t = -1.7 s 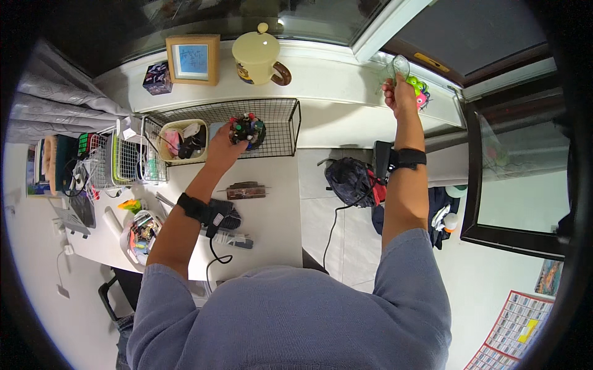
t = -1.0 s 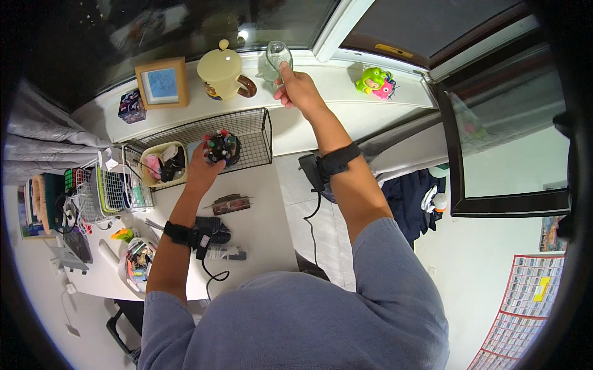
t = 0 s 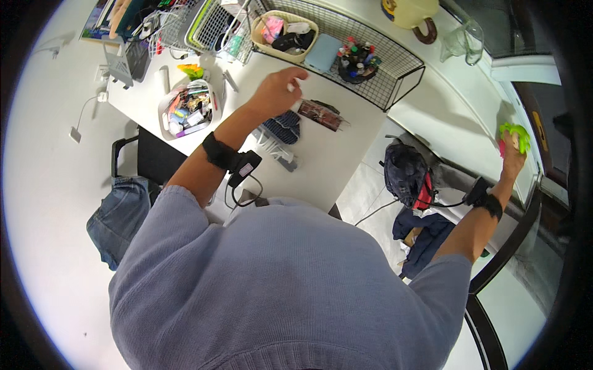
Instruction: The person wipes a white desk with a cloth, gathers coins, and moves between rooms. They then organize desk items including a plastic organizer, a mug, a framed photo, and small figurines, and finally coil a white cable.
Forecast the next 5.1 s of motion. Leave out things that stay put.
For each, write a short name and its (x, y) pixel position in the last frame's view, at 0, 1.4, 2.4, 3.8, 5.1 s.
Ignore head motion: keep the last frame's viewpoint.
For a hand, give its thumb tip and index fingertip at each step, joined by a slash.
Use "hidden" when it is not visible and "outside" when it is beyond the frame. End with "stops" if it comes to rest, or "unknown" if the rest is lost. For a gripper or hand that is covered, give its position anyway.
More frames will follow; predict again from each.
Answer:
green toy figurine: (515, 137) (317, 119) (372, 86) (312, 107) (381, 78)
pink toy with green strands: (503, 147) (340, 110) (318, 115) stops
acrylic ferris wheel ornament: (322, 114) (298, 83) (301, 84) (291, 79) (290, 82)
left hand: (299, 91)/(307, 76) (289, 103)/(298, 98) (265, 106)/(267, 102) (271, 77)/(270, 70) (270, 79)/(268, 72)
right hand: (507, 133)/(514, 135) (318, 132)/(318, 108) (377, 93)/(390, 75) (324, 113)/(335, 92) (383, 88)/(393, 77)

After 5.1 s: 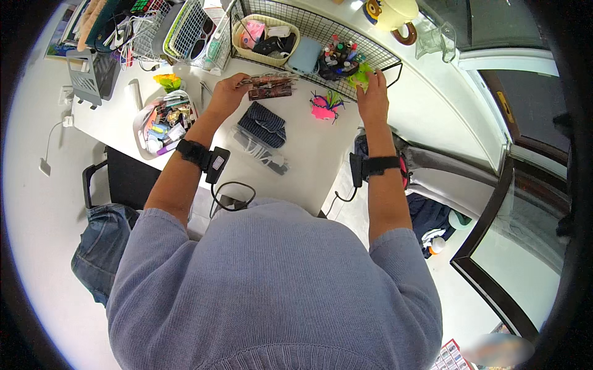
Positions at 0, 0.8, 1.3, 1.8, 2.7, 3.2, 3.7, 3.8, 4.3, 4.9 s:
green toy figurine: (360, 76) (369, 71) (369, 71) (369, 71) (369, 71) (364, 75) (359, 82) (358, 83) (356, 86) (359, 88)
pink toy with green strands: (323, 108) (350, 86) (345, 83) (351, 87) (309, 43) stops
acrylic ferris wheel ornament: (270, 86) (270, 86) (269, 87) (268, 86) (264, 86) (269, 86) (266, 87) (264, 87) (251, 74) (242, 87)
left hand: (250, 85)/(247, 78) (249, 88)/(247, 81) (249, 89)/(247, 81) (252, 90)/(249, 78) (252, 90)/(248, 81) (253, 88)/(252, 79) (253, 90)/(253, 83) (252, 90)/(253, 83) (235, 76)/(237, 76) (234, 80)/(232, 79)
right hand: (360, 84)/(369, 74) (352, 101)/(356, 80) (344, 94)/(352, 75) (349, 97)/(364, 80) (309, 46)/(318, 30) (363, 82)/(373, 63) (350, 88)/(367, 70) (352, 91)/(368, 69) (354, 90)/(363, 79) (281, 83)/(293, 80)

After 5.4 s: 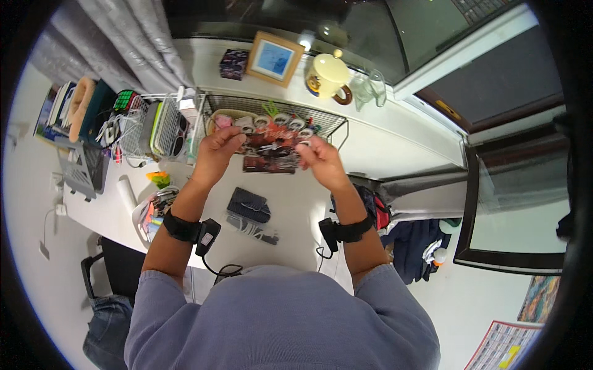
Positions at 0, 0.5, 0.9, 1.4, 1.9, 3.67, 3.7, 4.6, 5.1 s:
acrylic ferris wheel ornament: (274, 142) (404, 114) (398, 103) stops
bagged gray device with white cable: (253, 229) (253, 229) (253, 229) (247, 228) (245, 213) (181, 147) (182, 149) (179, 135) (179, 135)
small potted sunflower ornament: (159, 179) (159, 179) (159, 179) (159, 179) (159, 179) (159, 179) (159, 179) (175, 183) (258, 171)
left hand: (242, 140)/(244, 133) (240, 165)/(244, 162) (216, 195)/(216, 193) (234, 232)/(237, 210) (224, 190)/(229, 193) (141, 200)/(144, 195) (141, 199)/(144, 193) (169, 186)/(171, 176) (198, 174)/(191, 171)
right hand: (302, 146)/(304, 150) (417, 122)/(414, 122) (409, 117)/(415, 110) (254, 230)/(255, 214) (260, 203)/(259, 206) (196, 154)/(192, 159) (199, 153)/(196, 158) (184, 190)/(188, 168) (256, 179)/(265, 166)

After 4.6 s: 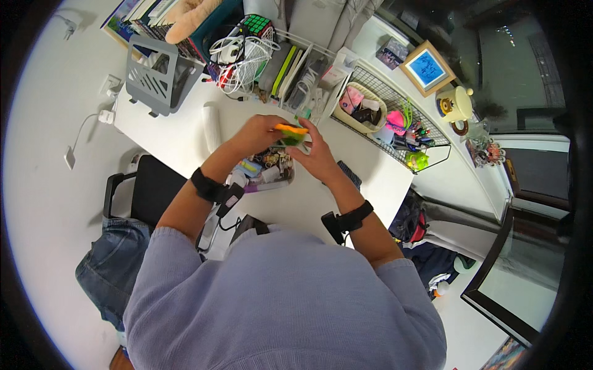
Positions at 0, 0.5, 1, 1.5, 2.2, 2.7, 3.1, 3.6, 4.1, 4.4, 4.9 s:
small potted sunflower ornament: (292, 134) (363, 154) (363, 161) stops
metal drawing compass: (305, 142) (305, 142) (305, 142) (305, 133) (321, 154) stops
white oblong case: (211, 128) (211, 128) (211, 128) (211, 128) (211, 128) (205, 117) (231, 120) (223, 129) stops
white plastic bin of stationery: (263, 169) (263, 169) (263, 169) (263, 169) (263, 169) (263, 169) (263, 169) (256, 165) (316, 167) (394, 143) (437, 116)
left hand: (283, 134)/(288, 125) (301, 132)/(291, 125) (298, 126)/(294, 125) (280, 125)/(280, 125) (268, 114)/(271, 103) (214, 134)/(205, 124) (228, 133)/(225, 117) (226, 172)/(224, 147) (257, 171)/(265, 139) (321, 124)/(335, 99) (364, 14)/outside
right hand: (295, 144)/(305, 124) (358, 159)/(367, 151) (326, 161)/(322, 146) (309, 143)/(314, 140) (325, 158)/(328, 150) (323, 160)/(324, 153) (322, 164)/(324, 159) (286, 169)/(289, 173) (342, 179)/(335, 186) (408, 178)/(403, 161) (446, 167)/(448, 146)

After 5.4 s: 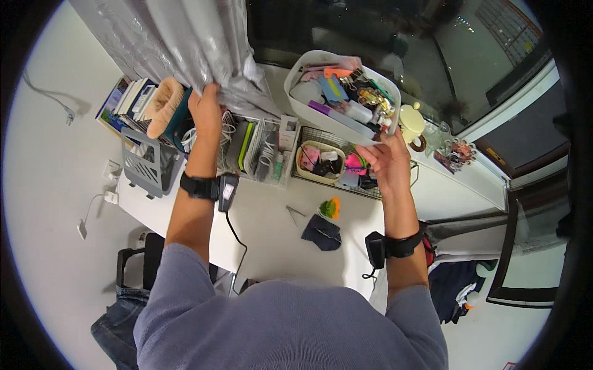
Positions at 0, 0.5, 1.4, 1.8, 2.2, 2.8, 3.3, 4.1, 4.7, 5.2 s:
clear glass vase: (439, 135) (439, 135) (439, 135) (439, 135) (439, 135) (439, 135) (439, 135) (439, 135) (431, 128) (412, 117)
white plastic bin of stationery: (344, 97) (284, 82) hidden hidden (290, 79) stops
silver gray curtain: (190, 51) (167, 49) (242, 59) (230, 61) (238, 48) stops
small dark patterned box: (330, 101) (330, 101) (330, 101) (330, 101) (332, 100) (305, 90) stops
wooden frame with blue picture: (365, 102) (365, 102) (365, 102) (365, 102) (362, 102) (338, 94) stops
yellow lidded mug with brown handle: (410, 123) (410, 123) (410, 123) (410, 123) (410, 123) (410, 123) (405, 124) (374, 111) stops
left hand: (211, 85)/(212, 80) (195, 113)/(194, 106) (268, 115)/(251, 90) (290, 105)/(291, 92) (333, 113)/(326, 88) (308, 106)/(297, 92) (321, 116)/(318, 105) (311, 119)/(315, 108) (354, 136)/(355, 132) (346, 146)/(348, 141)
right hand: (382, 136)/(383, 118) (310, 99)/(315, 91) (316, 98)/(311, 99) (352, 146)/(347, 144) (370, 121)/(378, 115) (349, 108)/(355, 98) (417, 145)/(420, 137) (393, 133)/(396, 123) (430, 136)/(420, 141) (437, 142)/(430, 149)

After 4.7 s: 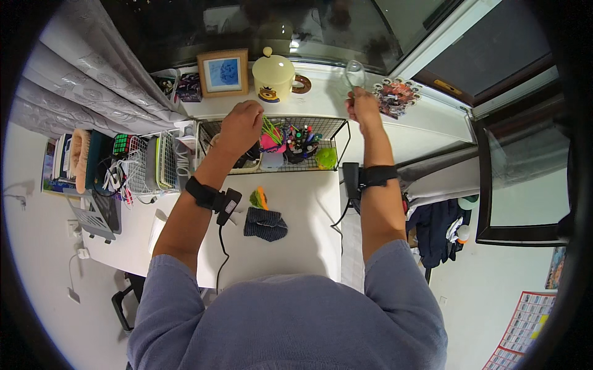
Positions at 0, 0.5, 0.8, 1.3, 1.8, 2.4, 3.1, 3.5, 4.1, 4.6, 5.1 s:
clear glass vase: (354, 78) (323, 72) (323, 72) (323, 72) (323, 72) (323, 72) (317, 72) stops
green toy figurine: (327, 158) (327, 158) (327, 158) (327, 158) (327, 158) (327, 158) (327, 158) (327, 158) (327, 158) (327, 142) (327, 148)
acrylic ferris wheel ornament: (395, 96) (395, 96) (388, 96) (354, 81) (358, 82) (358, 82) (358, 82) (360, 82) (350, 78) stops
left hand: (259, 115)/(259, 110) (252, 130)/(253, 124) (241, 153)/(243, 146) (238, 171)/(239, 165) (263, 131)/(263, 124) (265, 109)/(257, 83) (261, 132)/(255, 112) (263, 134)/(261, 119) (221, 164)/(220, 155) (203, 169)/(199, 167) (206, 169)/(201, 167)
right hand: (357, 86)/(347, 95) (369, 91)/(362, 101) (398, 100)/(402, 97) (375, 89)/(374, 90) (334, 92)/(326, 98) (306, 106)/(310, 89) (323, 79)/(316, 84) (377, 83)/(386, 79) (358, 122)/(364, 114) (324, 144)/(328, 132) (266, 197)/(275, 185)

